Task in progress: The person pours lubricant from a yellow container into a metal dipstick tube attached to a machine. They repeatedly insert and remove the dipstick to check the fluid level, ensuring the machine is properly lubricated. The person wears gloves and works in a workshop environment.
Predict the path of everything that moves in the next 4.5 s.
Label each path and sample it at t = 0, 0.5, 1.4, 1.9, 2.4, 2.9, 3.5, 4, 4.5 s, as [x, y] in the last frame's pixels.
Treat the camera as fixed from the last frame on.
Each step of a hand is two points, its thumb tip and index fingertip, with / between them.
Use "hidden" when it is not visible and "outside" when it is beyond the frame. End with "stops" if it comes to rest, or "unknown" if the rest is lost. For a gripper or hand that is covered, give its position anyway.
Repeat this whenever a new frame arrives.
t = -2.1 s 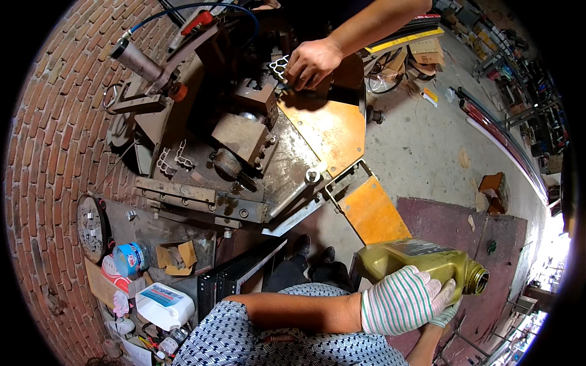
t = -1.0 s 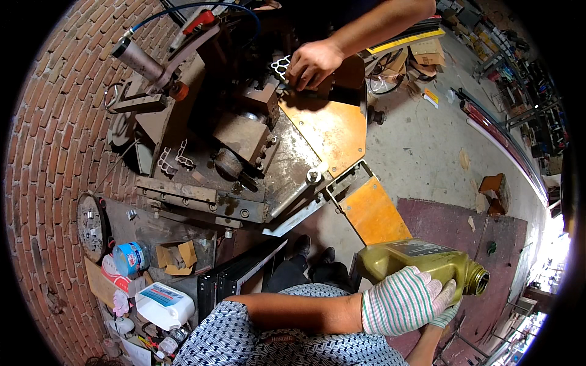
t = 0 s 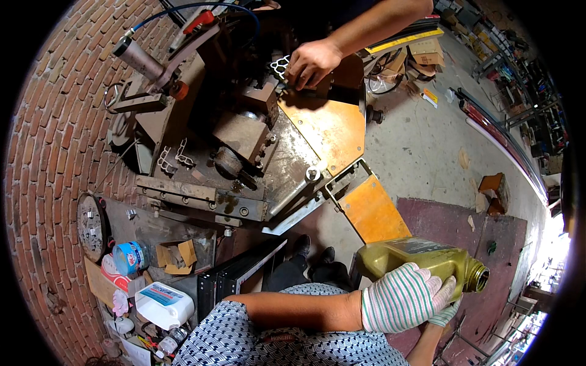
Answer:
yellow-green oil jug: [423, 264] [423, 263] [424, 264] [418, 267] [434, 268] [435, 265] [405, 292] [296, 326] [136, 312]
long flat dipstick with red end: hidden hidden [458, 292] [460, 289] [463, 278] [468, 246] [470, 235] stops
left hand: [434, 302]/[448, 276] [435, 301]/[448, 276] [427, 298]/[445, 271] [432, 296]/[448, 271] [431, 288]/[444, 265] [430, 280]/[427, 269] [393, 317]/[387, 308] [276, 358]/[247, 349] [115, 320]/[103, 311]
right hand: [461, 290]/[454, 276] [460, 291]/[454, 278] [462, 291]/[454, 298] [463, 288]/[456, 294] [463, 283]/[457, 290] [461, 274]/[456, 281] [463, 269]/[458, 276] [459, 269]/[452, 278] [457, 273]/[452, 279]

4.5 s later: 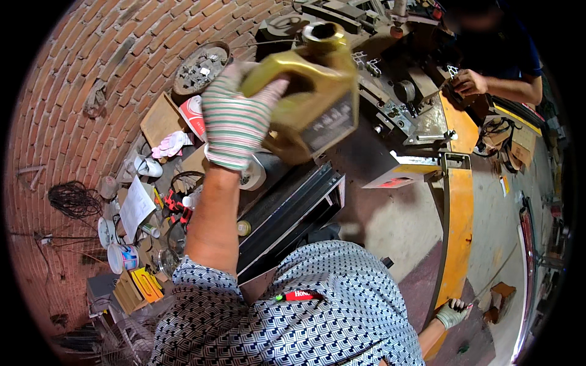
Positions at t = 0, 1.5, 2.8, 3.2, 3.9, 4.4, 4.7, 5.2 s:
yellow-green oil jug: [304, 99] [250, 104] stops
round yellow-green jug cap: [244, 228] [244, 228] [244, 228] [241, 227] [247, 207] [222, 93] [234, 66] [233, 66]
long flat dipstick with red end: [493, 278] [489, 277] [491, 265] [488, 266] [489, 263] [490, 276] stops
left hand: [285, 81]/[268, 71] [233, 93]/[222, 94] [251, 227]/[230, 222] [249, 224]/[227, 226] [257, 209]/[236, 200] [233, 92]/[213, 95] [238, 65]/[215, 65] [239, 66]/[217, 58]

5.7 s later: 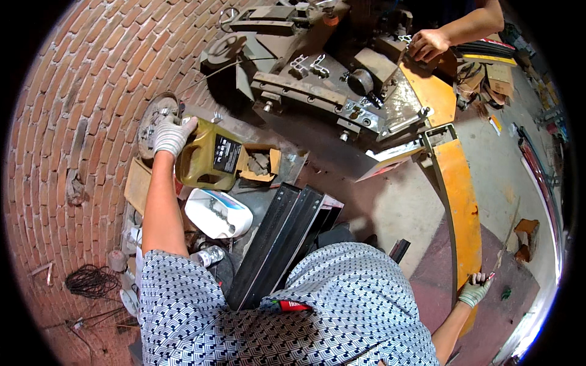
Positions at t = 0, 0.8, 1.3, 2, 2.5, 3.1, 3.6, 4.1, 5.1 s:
long flat dipstick with red end: [507, 238] [508, 237] [504, 230] [411, 157] [320, 149] [293, 149] [283, 151] [281, 150] [277, 148]
left hand: [195, 121]/[178, 123] [195, 122]/[183, 110] [192, 120]/[182, 109] [196, 119]/[181, 118] [196, 120]/[181, 117] [193, 124]/[183, 116] [190, 122]/[184, 115] [189, 120]/[178, 119] [186, 127]/[182, 113]
right hand: [493, 275]/[489, 276] [494, 275]/[490, 277] [493, 270]/[485, 276] [450, 207]/[441, 218] [374, 172]/[369, 180] [332, 162]/[331, 168] [318, 162]/[315, 173] [317, 162]/[316, 172] [309, 164]/[309, 174]

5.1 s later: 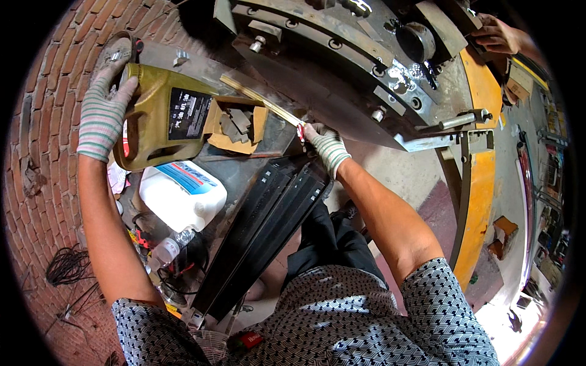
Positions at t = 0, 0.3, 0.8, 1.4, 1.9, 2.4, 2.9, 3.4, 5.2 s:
black aluminium window frames: [263, 229] [263, 229] [263, 229] [263, 229] [285, 207] [290, 195] [259, 227] [244, 249] [241, 255]
left hand: [129, 80]/[124, 60] [133, 78]/[128, 57] [125, 83]/[110, 72] [254, 177]/[252, 164] [289, 177]/[281, 162] [280, 167]/[272, 157] [290, 173]/[285, 167] [302, 171]/[297, 169] [254, 239]/[248, 232]
right hand: [305, 124]/[302, 136] [309, 121]/[304, 130] [318, 121]/[310, 129] [379, 190]/[377, 194] [468, 214]/[464, 216] [463, 203]/[460, 201] [456, 219]/[456, 216] [462, 205]/[460, 203] [414, 223]/[411, 232]

